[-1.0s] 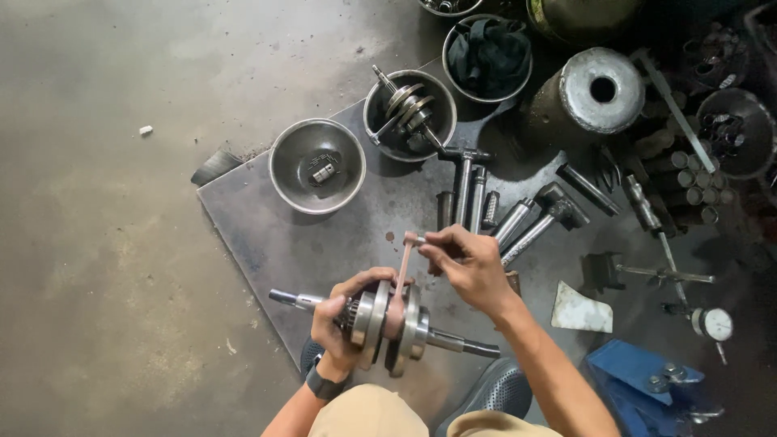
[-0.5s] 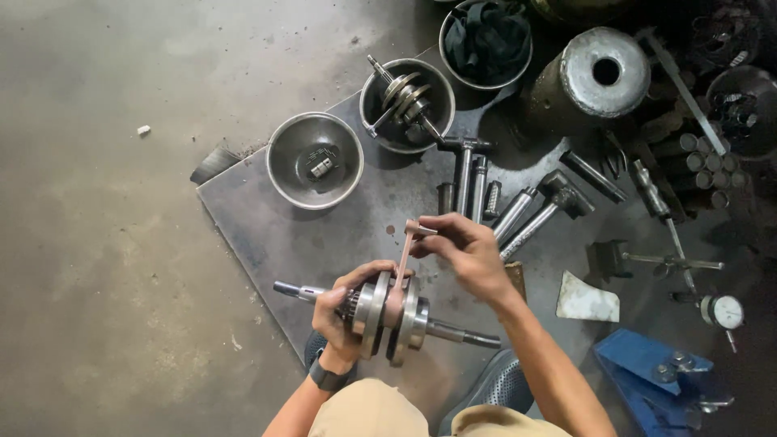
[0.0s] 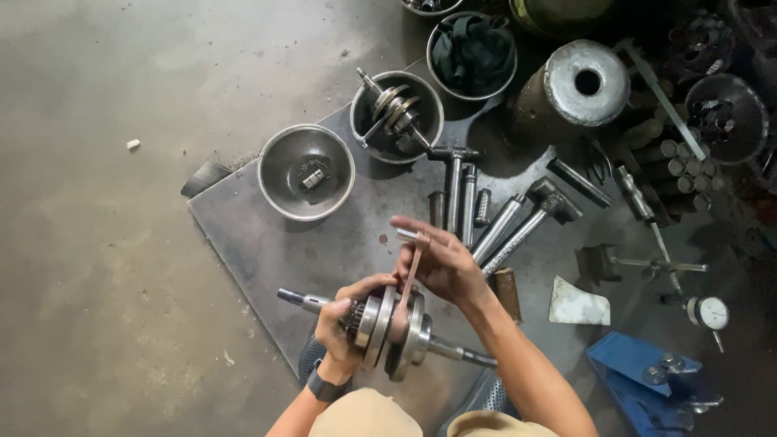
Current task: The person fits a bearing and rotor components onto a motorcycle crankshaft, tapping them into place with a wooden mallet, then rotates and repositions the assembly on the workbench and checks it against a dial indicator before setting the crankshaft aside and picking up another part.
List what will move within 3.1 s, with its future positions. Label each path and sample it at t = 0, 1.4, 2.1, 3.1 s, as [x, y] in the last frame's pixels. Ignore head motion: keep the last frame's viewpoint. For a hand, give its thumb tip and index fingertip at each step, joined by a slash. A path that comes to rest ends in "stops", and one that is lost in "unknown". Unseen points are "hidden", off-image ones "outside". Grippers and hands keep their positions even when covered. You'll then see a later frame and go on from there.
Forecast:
steel crankshaft with copper-coloured connecting rod: [391, 328] [389, 316] [405, 312] [426, 211]
left hand: [339, 303]/[393, 281] [347, 279]/[403, 269] [440, 236]/[446, 256] [403, 305]/[410, 302]
right hand: [425, 244]/[396, 222] [440, 291]/[410, 251] [456, 337]/[441, 316] [435, 266]/[433, 238]

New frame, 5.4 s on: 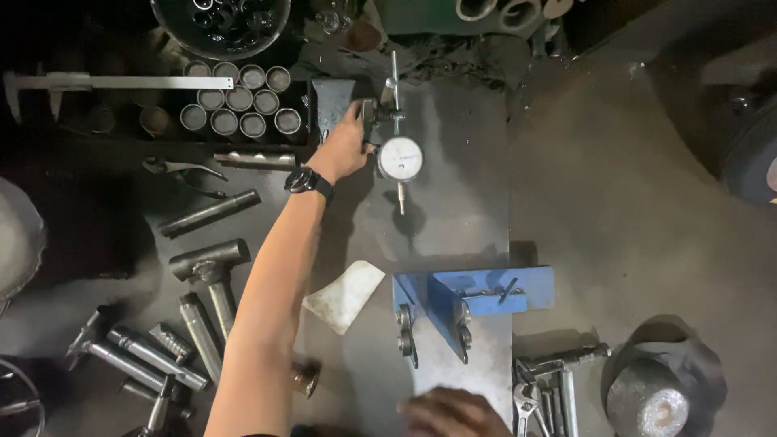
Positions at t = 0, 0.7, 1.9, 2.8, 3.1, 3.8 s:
dial indicator on magnetic stand: [393, 136] [377, 148] stops
blue truing stand with rollers: [467, 303] [476, 300] [449, 292] [447, 303] [425, 227] [429, 221]
white plastic sheet piece: [345, 296] [345, 296] [406, 322] [399, 308] [373, 228] [375, 225]
rusty brown flanged cylinder: [303, 379] [303, 379] [303, 379] [303, 379] [303, 379] [306, 362]
left hand: [370, 151]/[369, 108] [355, 178]/[351, 176] [423, 349]/[394, 318] [387, 323]/[372, 278] [361, 239]/[350, 208] [313, 390]/[309, 350]
right hand: [409, 425]/[404, 404] [425, 271]/[420, 260] [422, 369]/[425, 373] [481, 319]/[474, 263] [459, 252]/[456, 201] [444, 367]/[442, 347]

